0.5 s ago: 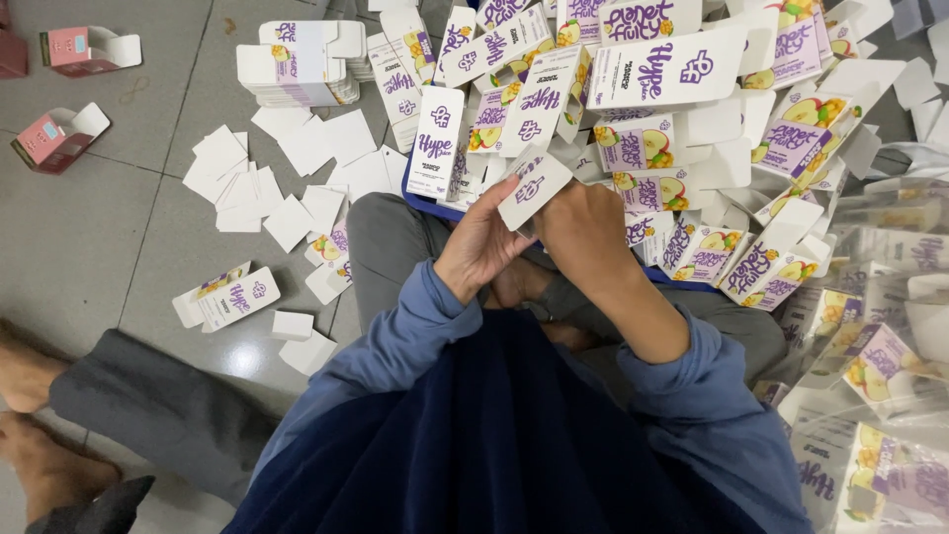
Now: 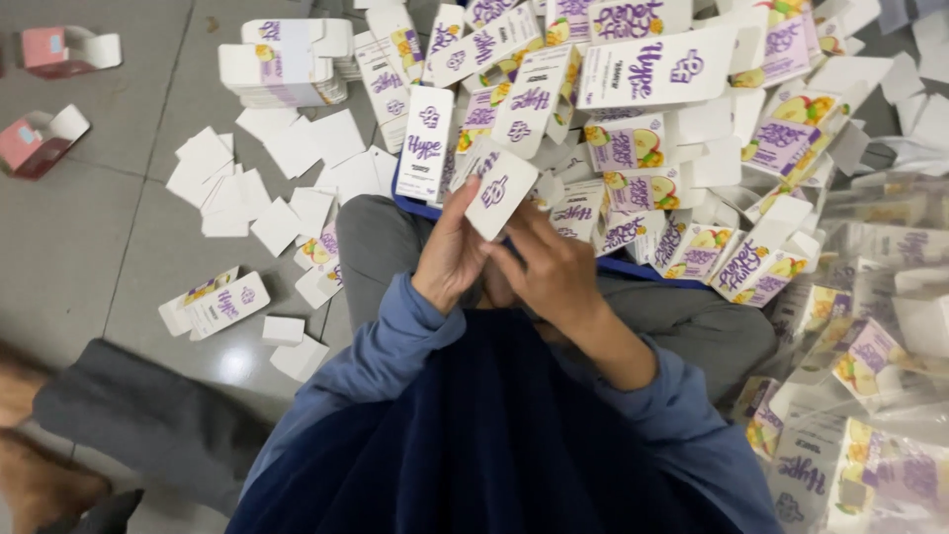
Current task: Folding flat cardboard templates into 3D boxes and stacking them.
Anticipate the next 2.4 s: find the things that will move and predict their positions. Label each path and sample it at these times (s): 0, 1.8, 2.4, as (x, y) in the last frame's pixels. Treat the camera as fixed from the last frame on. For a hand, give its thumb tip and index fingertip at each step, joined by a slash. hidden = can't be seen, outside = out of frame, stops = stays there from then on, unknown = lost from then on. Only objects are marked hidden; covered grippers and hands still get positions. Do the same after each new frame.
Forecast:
left hand: (472, 185)/(495, 184) (526, 277)/(550, 261) (516, 263)/(535, 251)
right hand: (485, 242)/(503, 207) (913, 106)/(942, 103) (819, 84)/(864, 26)

